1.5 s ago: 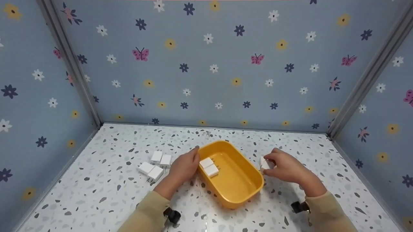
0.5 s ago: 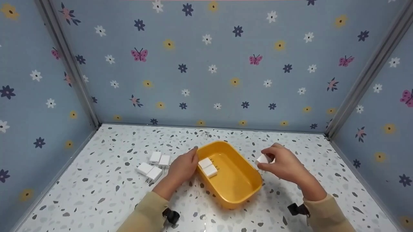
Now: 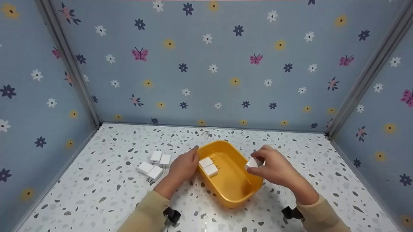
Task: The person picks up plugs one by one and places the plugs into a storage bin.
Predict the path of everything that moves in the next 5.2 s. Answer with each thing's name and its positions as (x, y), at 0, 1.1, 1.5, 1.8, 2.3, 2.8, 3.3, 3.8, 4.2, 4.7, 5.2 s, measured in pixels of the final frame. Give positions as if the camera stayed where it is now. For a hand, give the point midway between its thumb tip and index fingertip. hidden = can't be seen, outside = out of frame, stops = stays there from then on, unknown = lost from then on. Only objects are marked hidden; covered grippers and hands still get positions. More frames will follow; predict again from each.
white plug: (252, 164) (230, 168) (221, 170) (218, 171) hidden hidden hidden hidden hidden hidden (217, 178)
right hand: (243, 162) (225, 168) (217, 170) (214, 170) (213, 173) (211, 175) (211, 175) (213, 174) (212, 175) (210, 171) (217, 158)

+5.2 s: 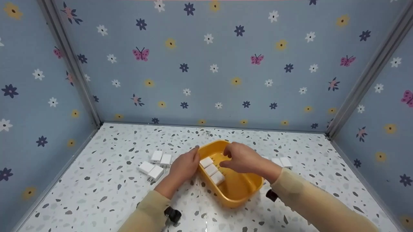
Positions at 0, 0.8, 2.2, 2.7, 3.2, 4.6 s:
right hand: (218, 158) (243, 148) (257, 157) (257, 161) (257, 160) (258, 158)

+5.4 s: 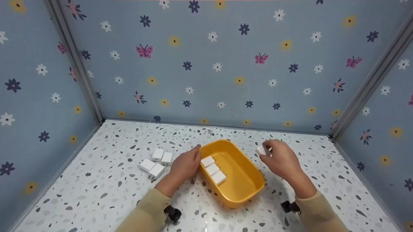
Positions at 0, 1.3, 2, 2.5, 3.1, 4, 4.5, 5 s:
white plug: (261, 151) (235, 171) (228, 186) (227, 189) (227, 190) (225, 188) stops
right hand: (256, 148) (230, 169) (221, 185) (219, 187) (220, 188) (221, 186) stops

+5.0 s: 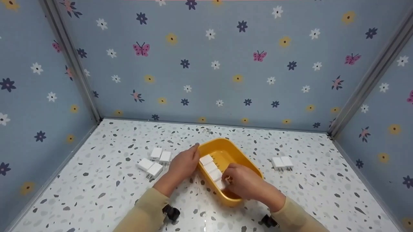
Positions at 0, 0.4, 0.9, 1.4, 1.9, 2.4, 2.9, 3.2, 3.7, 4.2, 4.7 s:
right hand: (219, 181) (224, 172) (238, 156) (254, 144) (264, 143) (268, 148) (270, 154) (270, 155) (270, 162) stops

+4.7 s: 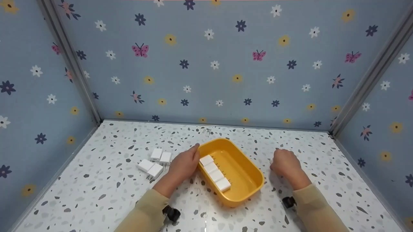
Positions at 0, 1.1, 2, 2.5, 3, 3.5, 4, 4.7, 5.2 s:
white plug: hidden (268, 152) (255, 151) (243, 159) (238, 169) (233, 180) (231, 188) stops
right hand: (270, 163) (260, 148) (247, 147) (238, 157) (232, 168) (228, 178) (226, 185) (224, 188) (224, 188)

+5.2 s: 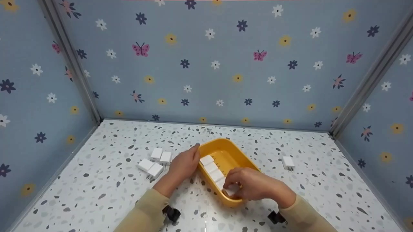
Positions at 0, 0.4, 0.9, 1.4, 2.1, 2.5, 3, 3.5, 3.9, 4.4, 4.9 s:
right hand: (225, 188) (224, 190) (225, 188) (225, 189) (238, 160) (255, 145) (267, 142) (274, 147) (279, 154) (279, 161) (282, 161)

